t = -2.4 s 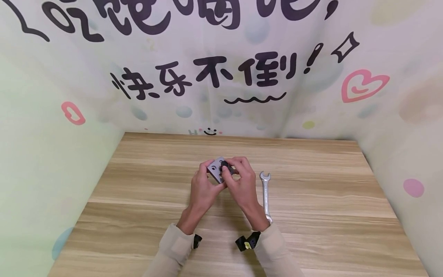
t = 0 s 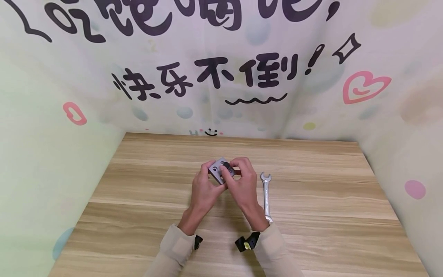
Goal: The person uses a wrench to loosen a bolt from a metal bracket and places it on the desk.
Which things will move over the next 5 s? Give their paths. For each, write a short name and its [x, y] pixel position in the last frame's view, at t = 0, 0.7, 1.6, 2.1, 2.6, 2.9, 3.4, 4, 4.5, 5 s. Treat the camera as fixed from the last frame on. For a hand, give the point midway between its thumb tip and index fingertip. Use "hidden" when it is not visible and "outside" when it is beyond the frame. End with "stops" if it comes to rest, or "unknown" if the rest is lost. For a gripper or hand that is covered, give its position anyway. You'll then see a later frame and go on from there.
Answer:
gray square metal bracket with holes: [219, 172] [219, 171] [219, 171] [219, 171] [219, 171] [219, 171] [219, 172] [214, 170] [204, 170] [202, 176]
black bolt: [228, 167] [227, 167] [226, 166] [227, 166] [229, 167] [229, 167] [229, 166] [235, 166] [236, 169] [233, 180]
left hand: [221, 171] [221, 172] [220, 172] [221, 172] [221, 171] [221, 172] [220, 172] [214, 170] [204, 169] [200, 176]
right hand: [225, 167] [223, 166] [224, 164] [222, 164] [223, 163] [223, 163] [224, 163] [232, 165] [233, 168] [231, 177]

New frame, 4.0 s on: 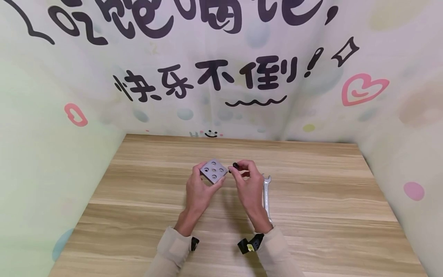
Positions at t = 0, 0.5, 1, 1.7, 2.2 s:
gray square metal bracket with holes: [214, 171] [204, 171] [202, 177] [205, 183] [205, 186]
black bolt: [235, 167] [236, 170] [233, 182] [231, 191] [230, 191]
left hand: [214, 171] [204, 170] [200, 177] [199, 182] [200, 186]
right hand: [232, 166] [233, 169] [231, 178] [229, 186] [228, 186]

